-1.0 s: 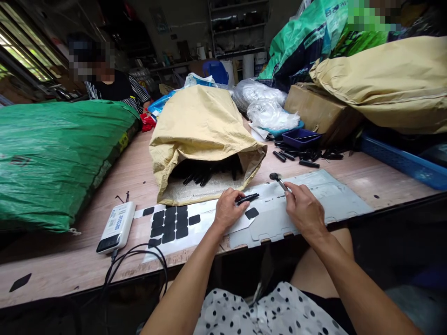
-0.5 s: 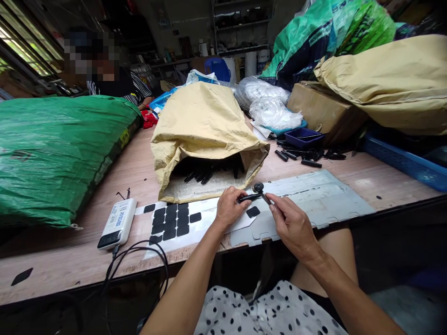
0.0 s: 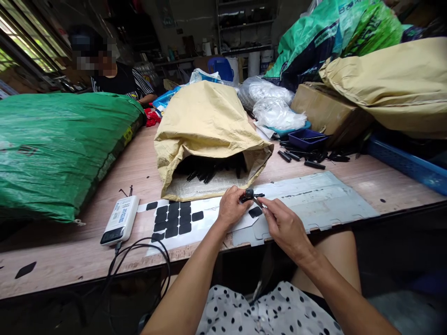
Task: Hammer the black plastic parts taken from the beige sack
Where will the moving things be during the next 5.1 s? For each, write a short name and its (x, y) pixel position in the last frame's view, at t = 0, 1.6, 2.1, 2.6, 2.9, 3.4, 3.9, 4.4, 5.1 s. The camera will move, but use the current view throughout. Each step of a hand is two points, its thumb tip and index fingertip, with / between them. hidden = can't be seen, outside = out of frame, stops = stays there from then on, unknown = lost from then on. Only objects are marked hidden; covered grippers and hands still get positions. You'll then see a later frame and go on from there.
small hammer with black handle: (260, 205) (281, 190) (281, 190) (280, 189) (281, 190) (281, 190) (283, 190) (270, 200) (262, 204)
right hand: (268, 208)/(259, 197) (288, 197)/(284, 188) (288, 196)/(284, 188) (287, 195)/(284, 188) (288, 196)/(284, 188) (287, 196)/(284, 189) (288, 196)/(283, 188) (277, 205)/(269, 195) (270, 209)/(260, 197)

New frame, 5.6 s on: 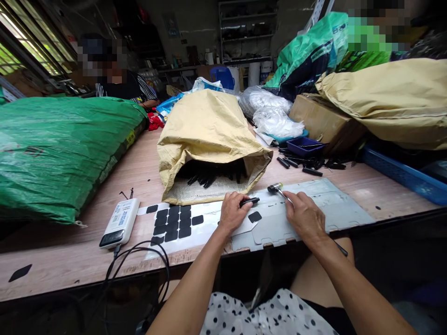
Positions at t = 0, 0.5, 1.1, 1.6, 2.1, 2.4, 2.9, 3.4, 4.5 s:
small hammer with black handle: (284, 195) (281, 195) (281, 194) (281, 195) (280, 194) (280, 195) (280, 195) (281, 195) (259, 210)
black plastic part: hidden hidden hidden hidden hidden hidden (216, 185) (249, 202) (244, 204)
left hand: (250, 204)/(250, 201) (241, 193)/(247, 204) (242, 192)/(248, 203) (254, 269)/(246, 283) (274, 309)/(272, 298) (224, 189)/(223, 190) (222, 189)/(220, 188) (251, 207)/(251, 201) (251, 207)/(249, 203)
right hand: (288, 201)/(284, 193) (287, 202)/(283, 193) (286, 202)/(283, 193) (287, 202)/(284, 193) (286, 201)/(283, 193) (287, 202)/(283, 193) (287, 202)/(283, 194) (286, 202)/(283, 193) (268, 214)/(258, 203)

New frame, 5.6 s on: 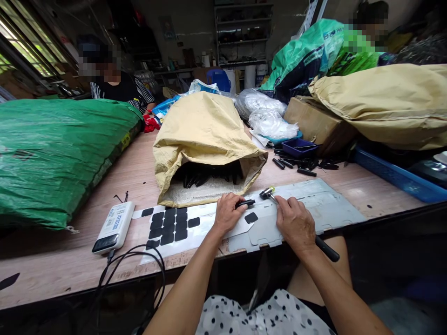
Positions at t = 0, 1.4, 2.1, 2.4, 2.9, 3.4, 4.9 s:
small hammer with black handle: (274, 199) (273, 199) (274, 199) (274, 200) (278, 197) (261, 208) (275, 197)
left hand: (246, 206)/(246, 202) (270, 310)/(266, 301) (186, 183)/(183, 186) (239, 202)/(238, 199) (248, 209)/(247, 204) (248, 207)/(248, 202) (242, 197)/(241, 209)
right hand: (280, 206)/(277, 197) (280, 207)/(277, 198) (280, 206)/(277, 197) (280, 206)/(277, 198) (282, 205)/(277, 195) (268, 212)/(261, 202) (281, 205)/(278, 196)

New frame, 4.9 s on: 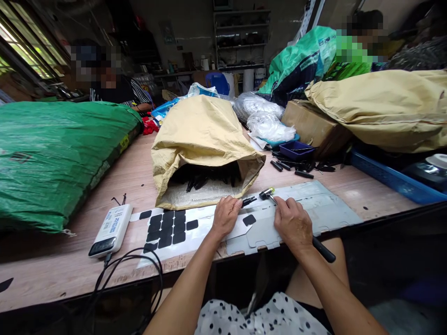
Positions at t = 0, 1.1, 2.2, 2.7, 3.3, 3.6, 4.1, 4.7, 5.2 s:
black plastic part: hidden hidden (238, 191) (245, 205) stops

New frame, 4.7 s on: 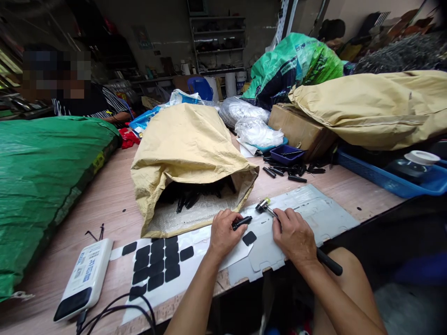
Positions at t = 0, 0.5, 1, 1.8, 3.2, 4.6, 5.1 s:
small hammer with black handle: (271, 212) (270, 212) (270, 212) (269, 212) (271, 213) (269, 202) (268, 201)
left hand: (244, 226)/(243, 221) (244, 226)/(243, 221) (244, 225)/(243, 221) (244, 226)/(243, 221) (242, 229)/(242, 222) (259, 290)/(252, 290) (184, 193)/(185, 196)
right hand: (277, 219)/(275, 212) (276, 218)/(274, 214) (276, 218)/(274, 213) (276, 219)/(273, 213) (276, 218)/(269, 207) (273, 206)/(271, 200) (273, 206)/(271, 200)

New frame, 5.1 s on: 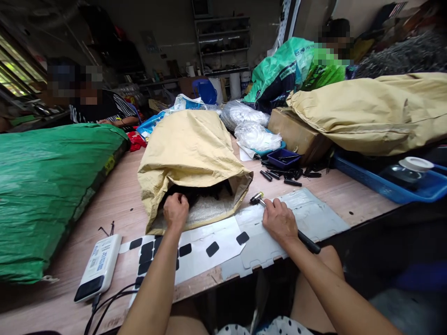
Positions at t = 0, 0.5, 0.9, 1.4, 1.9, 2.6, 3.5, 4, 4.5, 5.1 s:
small hammer with black handle: (263, 204) (263, 205) (264, 205) (264, 218) (254, 227) (265, 205) stops
black plastic part: hidden (183, 206) (237, 225) (238, 224) (237, 224) (237, 225) (276, 334) hidden hidden hidden
left hand: (185, 196)/(186, 197) (185, 205)/(185, 207) (239, 225)/(238, 222) (242, 228)/(240, 222) (241, 227)/(240, 222) (239, 231)/(239, 223) outside/(282, 334) (249, 275)/(248, 291) (201, 202)/(202, 202) (224, 221)/(222, 218)
right hand: (267, 209)/(266, 203) (267, 209)/(266, 203) (267, 209)/(266, 203) (269, 221)/(261, 210) (259, 232)/(251, 219) (271, 211)/(266, 203) (267, 208)/(266, 203) stops

